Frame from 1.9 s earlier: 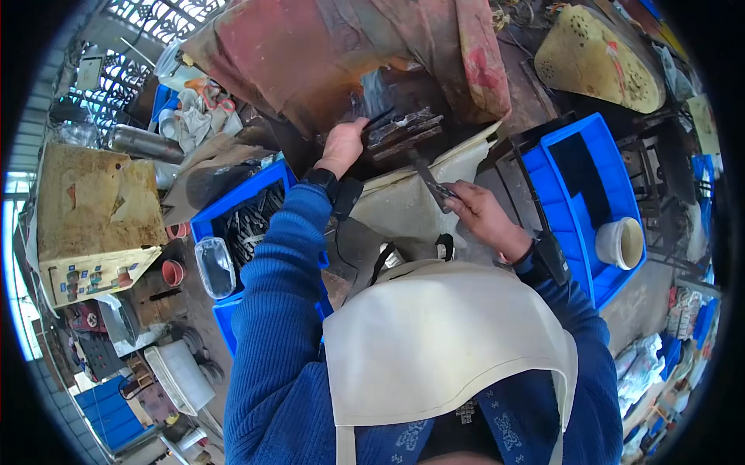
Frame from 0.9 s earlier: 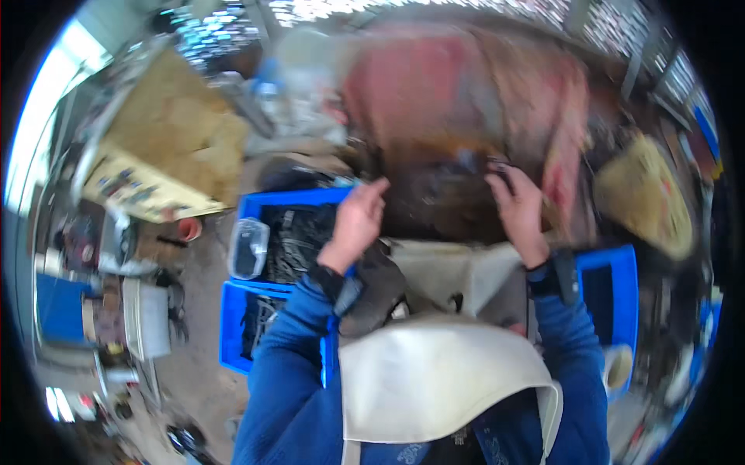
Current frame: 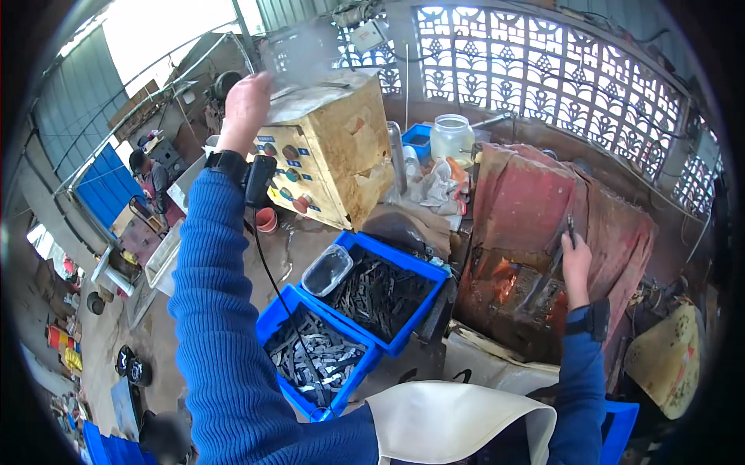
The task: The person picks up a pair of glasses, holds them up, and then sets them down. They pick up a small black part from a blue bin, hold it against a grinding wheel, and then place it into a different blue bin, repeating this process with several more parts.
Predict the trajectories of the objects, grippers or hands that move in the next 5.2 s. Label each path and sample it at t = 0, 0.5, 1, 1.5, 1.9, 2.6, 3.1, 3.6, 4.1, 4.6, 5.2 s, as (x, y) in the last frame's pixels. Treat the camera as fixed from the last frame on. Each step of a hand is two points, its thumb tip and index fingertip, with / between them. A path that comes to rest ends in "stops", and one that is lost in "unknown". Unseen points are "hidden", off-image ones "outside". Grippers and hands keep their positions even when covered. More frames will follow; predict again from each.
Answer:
red-framed glasses: (285, 88) (387, 183) (541, 265) (545, 274) (542, 270) (554, 331) (555, 342) (556, 326) (554, 322) (545, 333) (533, 342)
metal clamp fixture with lever: (547, 277) (558, 256) stops
small flat black part: hidden (516, 225) (511, 236) (520, 237) (519, 233) hidden hidden (465, 261) (465, 259) hidden hidden
small flat black part: (572, 231) (527, 235) (527, 244) (536, 248) (533, 242) hidden hidden (482, 260) (484, 258) (476, 260) (493, 261)
left hand: (271, 85)/(274, 76) (344, 195)/(353, 184) (459, 305)/(473, 285) (455, 315)/(471, 297) (450, 315)/(464, 296) (449, 372)/(456, 344) (453, 380)/(477, 353) (460, 364)/(482, 338) (461, 358)/(482, 332) (451, 362)/(471, 337) (446, 361)/(466, 341)
right hand: (565, 236)/(569, 235) (526, 252)/(520, 238) (523, 266)/(523, 248) (530, 265)/(532, 243) (530, 260)/(531, 237) (509, 296)/(505, 277) (500, 297)/(498, 277) (490, 284)/(491, 268) (488, 283)/(487, 263) (483, 286)/(482, 267) (484, 290)/(483, 272)

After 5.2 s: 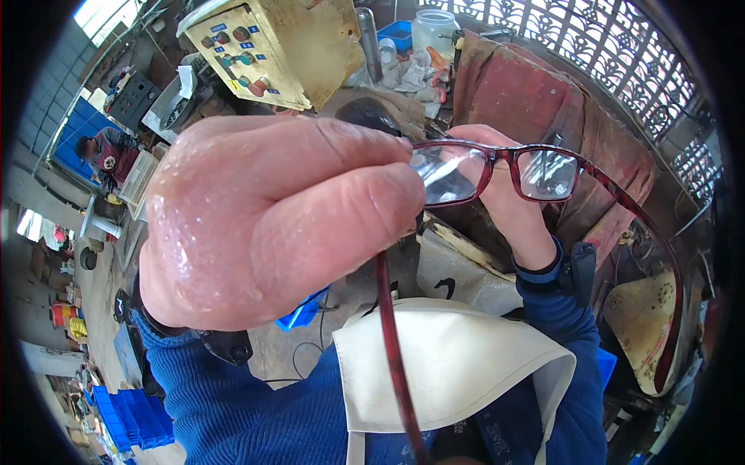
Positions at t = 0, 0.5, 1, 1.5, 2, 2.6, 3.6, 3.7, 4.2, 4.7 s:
red-framed glasses: (502, 155) outside outside outside outside hidden hidden hidden hidden hidden
metal clamp fixture with lever: (548, 160) (548, 160) (548, 160) (548, 160) (548, 160) (548, 160) (531, 184) (532, 184) (544, 188) (498, 277)
small flat black part: hidden (454, 132) (496, 126) (521, 123) (522, 157) (519, 170) hidden hidden (472, 187) hidden
small flat black part: (467, 135) (483, 140) (516, 135) (536, 152) (537, 171) (556, 179) (553, 130) (553, 130) (530, 213) (487, 308)
left hand: (377, 222)/(397, 181) (292, 22)/(298, 3) outside (430, 134)/(435, 115) (500, 188)/(513, 161) (493, 187)/(514, 168) (453, 208)/(468, 206) (451, 207)/(465, 204) (452, 204)/(468, 199) (472, 212)/(472, 212)
right hand: (453, 163)/(453, 143) (476, 153)/(473, 148) (509, 147)/(507, 142) (527, 147)/(526, 146) (530, 172)/(528, 168) (539, 169)/(530, 160) (549, 134)/(559, 143) (549, 135)/(559, 144) (549, 177)/(555, 179) (478, 304)/(486, 297)

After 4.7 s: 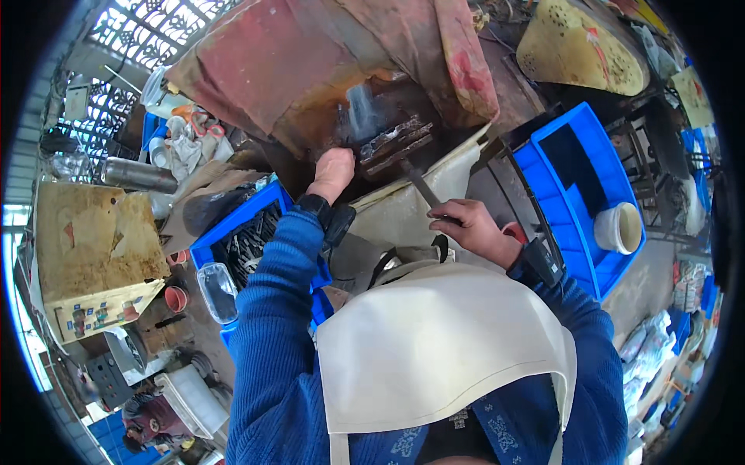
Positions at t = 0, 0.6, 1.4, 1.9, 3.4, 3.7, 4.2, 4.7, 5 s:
metal clamp fixture with lever: (423, 187) (425, 194) (423, 188) (423, 187) (359, 66) (358, 73) (357, 73) (351, 78) (355, 85)
small flat black part: (445, 219) (417, 128) (448, 221) (442, 224) (327, 21) (324, 24) (318, 29) (312, 35) (308, 44)
left hand: (348, 161)/(348, 159) (361, 153)/(355, 154) (351, 149)/(366, 135) (348, 156)/(363, 143) (294, 271)/(291, 261) (295, 258)/(290, 249) (307, 282)/(301, 274) (308, 249)/(304, 238) (324, 196)/(322, 179)
right hand: (434, 225)/(433, 212) (405, 122)/(397, 118) (435, 232)/(431, 214) (442, 230)/(435, 214) (326, 27)/(339, 19) (319, 30)/(325, 17) (314, 28)/(322, 20) (317, 38)/(330, 34) (317, 44)/(327, 41)

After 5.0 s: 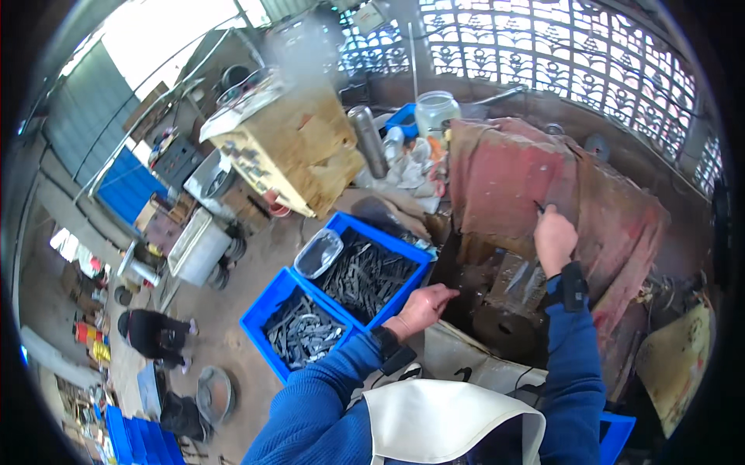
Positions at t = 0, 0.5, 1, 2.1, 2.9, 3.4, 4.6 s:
metal clamp fixture with lever: (534, 265) (529, 265) (534, 265) (534, 261) (538, 268) (502, 337) (487, 371)
small flat black part: (540, 208) (536, 208) (535, 208) (540, 210) hidden hidden (527, 336)
left hand: (444, 301)/(456, 293) (465, 309)/(470, 303) (465, 311)/(469, 302) (470, 317)/(472, 311) (470, 314)/(472, 308) (480, 281)/(489, 266) (485, 318)/(482, 319)
right hand: (544, 215)/(551, 219) (546, 219)/(547, 222) (546, 218)/(546, 222) (551, 218)/(552, 223) (548, 211)/(553, 216) (500, 343)/(509, 341) (520, 336)/(533, 317)

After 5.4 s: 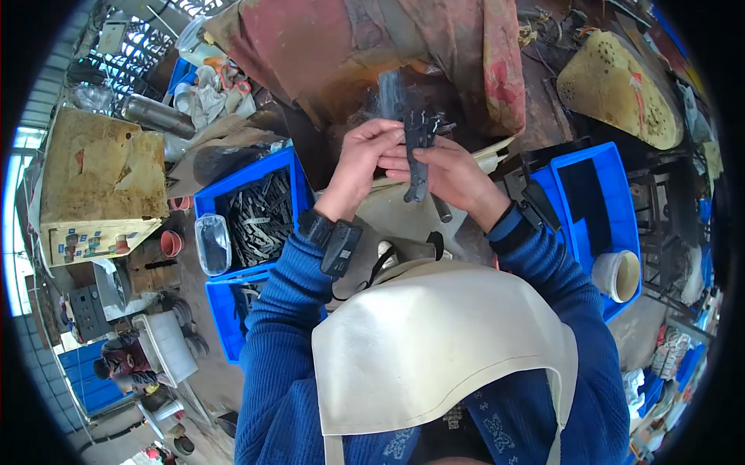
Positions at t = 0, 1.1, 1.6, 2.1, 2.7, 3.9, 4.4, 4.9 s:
metal clamp fixture with lever: (438, 202) (438, 202) (438, 202) (438, 202) (438, 202) (431, 182) (432, 180) (406, 75)
small flat black part: (418, 157) (456, 142) (477, 167) (482, 154) (485, 150) (452, 220) (447, 222) (402, 29)
small flat black part: hidden hidden hidden hidden (273, 237) (398, 127) (393, 131) hidden
left hand: (395, 132)/(403, 132) (255, 221)/(254, 214) (253, 231)/(254, 227) (227, 276)/(225, 272) (274, 242)/(272, 240) (378, 131)/(394, 122) (368, 135)/(384, 122) (250, 210)/(250, 202)
right hand: (420, 151)/(395, 137) (461, 121)/(442, 146) (485, 151)/(462, 168) (475, 156)/(469, 159) (475, 156)/(471, 160) (439, 228)/(442, 206) (442, 225)/(439, 205) (385, 40)/(400, 22)

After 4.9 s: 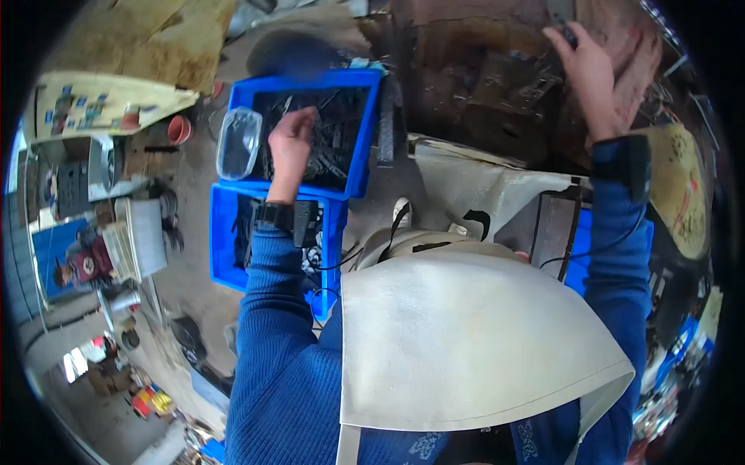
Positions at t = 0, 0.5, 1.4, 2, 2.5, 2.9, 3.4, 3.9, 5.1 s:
metal clamp fixture with lever: (552, 72) (534, 45) (534, 36) (534, 36) (534, 36) (534, 36) (534, 36) (534, 36) (534, 48)
small flat black part: (566, 31) outside (578, 125) (573, 126) (567, 128) (557, 122) (547, 121) (546, 118) outside
small flat black part: hidden hidden hidden hidden (459, 95) (449, 89) (448, 84) stops
left hand: (306, 120)/(310, 111) (301, 164)/(301, 158) (338, 125)/(343, 115) (329, 119)/(328, 114) (431, 108)/(450, 101) (439, 113)/(450, 107) (435, 107)/(444, 101) (431, 108)/(444, 90) (434, 113)/(447, 95)
right hand: (548, 30)/(564, 23) outside (569, 130)/(570, 133) (565, 132)/(569, 132) (565, 133)/(569, 138) (557, 134)/(559, 136) (551, 134)/(552, 137) (549, 130)/(551, 134) outside

